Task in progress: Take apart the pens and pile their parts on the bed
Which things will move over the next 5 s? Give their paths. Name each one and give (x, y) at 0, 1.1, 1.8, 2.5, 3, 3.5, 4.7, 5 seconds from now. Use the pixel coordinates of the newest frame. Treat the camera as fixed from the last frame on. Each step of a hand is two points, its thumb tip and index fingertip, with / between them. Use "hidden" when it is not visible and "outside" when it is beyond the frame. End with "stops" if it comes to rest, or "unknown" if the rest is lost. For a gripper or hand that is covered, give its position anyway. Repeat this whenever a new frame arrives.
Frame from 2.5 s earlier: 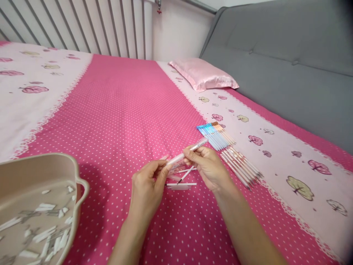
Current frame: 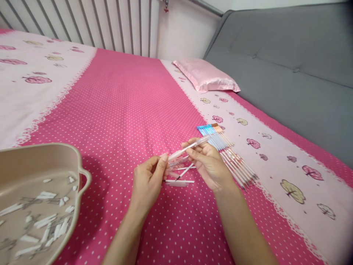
pink pen: (188, 148) (151, 151) (156, 154) (156, 154) (156, 154) (156, 154) hidden hidden
bunch of pink pens: (236, 167) (236, 167) (236, 167) (230, 155) (240, 171) (185, 163) (143, 145) (143, 145)
white pen refill: hidden (188, 148) (167, 166) (167, 166) (167, 166) hidden hidden hidden
left hand: (167, 157)/(170, 169) (146, 154)/(149, 168) (152, 160)/(147, 157) (154, 161)/(148, 159) (154, 157)/(148, 156) (190, 175)/(181, 157) (170, 162)/(162, 157) (167, 159)/(162, 156)
right hand: (188, 149)/(191, 142) (198, 143)/(199, 146) (202, 151)/(205, 141) (220, 159)/(231, 157) (216, 153)/(219, 151) (179, 147)/(176, 151) (184, 146)/(185, 149) (183, 147)/(181, 152)

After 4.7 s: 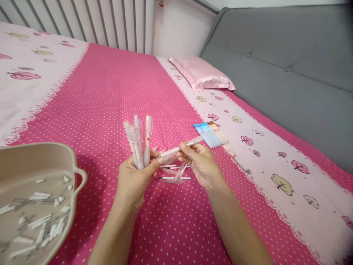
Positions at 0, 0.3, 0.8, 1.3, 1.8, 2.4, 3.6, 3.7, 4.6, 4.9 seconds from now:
bunch of pink pens: (138, 142) (139, 142) (128, 141) (136, 142) (124, 140) (128, 142) (120, 142) (121, 142) (133, 148) (125, 144)
pink pen: (181, 149) (180, 148) (178, 150) (179, 149) (175, 149) (177, 149) (162, 150) (162, 150) hidden hidden
left hand: (166, 159)/(158, 155) (164, 157)/(159, 154) (153, 150)/(152, 159) (163, 157)/(158, 153) (153, 151)/(151, 158) (151, 149)/(149, 160) (144, 147)/(144, 159) (146, 148)/(144, 159) (148, 157)/(142, 154) (144, 153)/(138, 151)
right hand: (180, 144)/(181, 147) (179, 145)/(177, 150) (174, 152)/(175, 147) (179, 145)/(179, 148) (179, 147)/(177, 145) (178, 151)/(178, 144) (200, 141)/(205, 140) (198, 141)/(201, 142) (177, 153)/(180, 154) (180, 150)/(174, 147)

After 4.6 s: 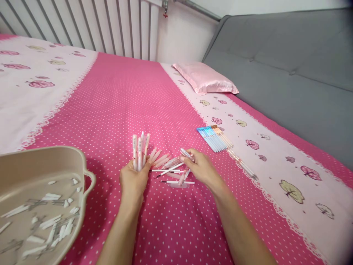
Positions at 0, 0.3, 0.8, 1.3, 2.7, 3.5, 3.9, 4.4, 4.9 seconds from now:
bunch of pink pens: (140, 152) (132, 148) (149, 147) (150, 150) (137, 148) (144, 150) (137, 148) (141, 149) (141, 149)
pink pen: hidden hidden hidden (187, 149) (180, 154) (182, 152) (179, 151) (182, 152) (181, 153)
left hand: (154, 160)/(147, 158) (150, 156)/(143, 154) (163, 161)/(160, 156) (168, 158)/(164, 159) (160, 154)/(156, 164) (169, 160)/(161, 156) (158, 153)/(156, 165) (160, 154)/(157, 162) (165, 157)/(159, 157)
right hand: (182, 156)/(184, 158) (185, 154)/(179, 150) (174, 163)/(171, 156) (185, 148)/(185, 150) (172, 159)/(172, 153) (184, 148)/(184, 149) (182, 155)/(183, 145) (183, 153)/(183, 150) (184, 148)/(183, 150)

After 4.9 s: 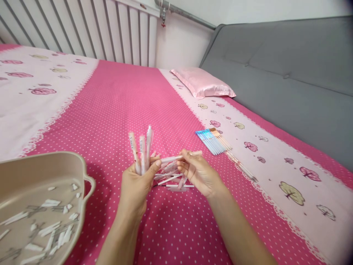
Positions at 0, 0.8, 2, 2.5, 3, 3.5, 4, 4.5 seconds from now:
bunch of pink pens: (141, 153) (133, 153) (141, 155) (165, 161) (148, 157) stops
left hand: (164, 161)/(158, 161) (149, 155)/(149, 168) (154, 164)/(148, 159) (176, 172)/(175, 169) (167, 165)/(163, 162) (167, 164)/(162, 179) (164, 161)/(163, 177) (169, 164)/(168, 164)
right hand: (183, 151)/(182, 154) (191, 151)/(193, 145) (178, 159)/(174, 148) (171, 163)/(168, 160) (180, 152)/(180, 156) (179, 154)/(179, 155) (179, 156)/(179, 156) (182, 151)/(182, 153)

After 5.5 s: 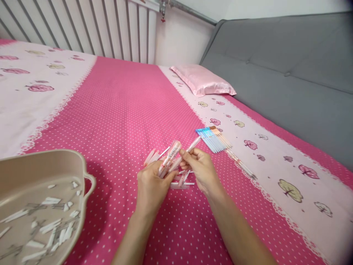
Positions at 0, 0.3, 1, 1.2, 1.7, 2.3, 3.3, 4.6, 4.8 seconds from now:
bunch of pink pens: (169, 160) (172, 161) (158, 157) (158, 157) (158, 157) (164, 157) (163, 158) (161, 159) (157, 157)
pink pen: (186, 153) (188, 151) (185, 146) (182, 146) (182, 145) (187, 150) (188, 152) (181, 162) (170, 164)
left hand: (175, 171)/(171, 170) (175, 170)/(172, 178) (177, 168)/(177, 177) (178, 167)/(177, 174) (178, 167)/(177, 175) (181, 169)/(180, 176) (178, 170)/(179, 180) (177, 171)/(175, 185) (171, 168)/(168, 177)
right hand: (180, 150)/(184, 157) (180, 152)/(184, 157) (185, 152)/(181, 143) (185, 152)/(183, 145) (187, 148)/(186, 146) (184, 151)/(185, 150) (185, 153)/(185, 145) (190, 148)/(191, 150) (207, 139)/(209, 142)

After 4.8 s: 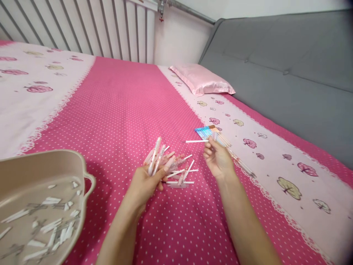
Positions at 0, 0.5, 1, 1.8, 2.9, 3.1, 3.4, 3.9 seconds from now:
bunch of pink pens: (156, 157) (144, 154) (167, 159) (156, 153) (146, 147) (149, 152) (154, 155) (150, 155)
left hand: (170, 167)/(168, 176) (160, 161)/(154, 155) (181, 174)/(177, 183) (173, 166)/(166, 160) (156, 154)/(159, 151) (169, 162)/(163, 155) (167, 160)/(164, 162) (171, 162)/(162, 156)
right hand: (205, 138)/(208, 141) (174, 168)/(170, 159) (171, 164)/(168, 162) (181, 149)/(183, 153) (188, 147)/(185, 147) (186, 148)/(184, 148) (183, 148)/(182, 149) (183, 151)/(185, 145)

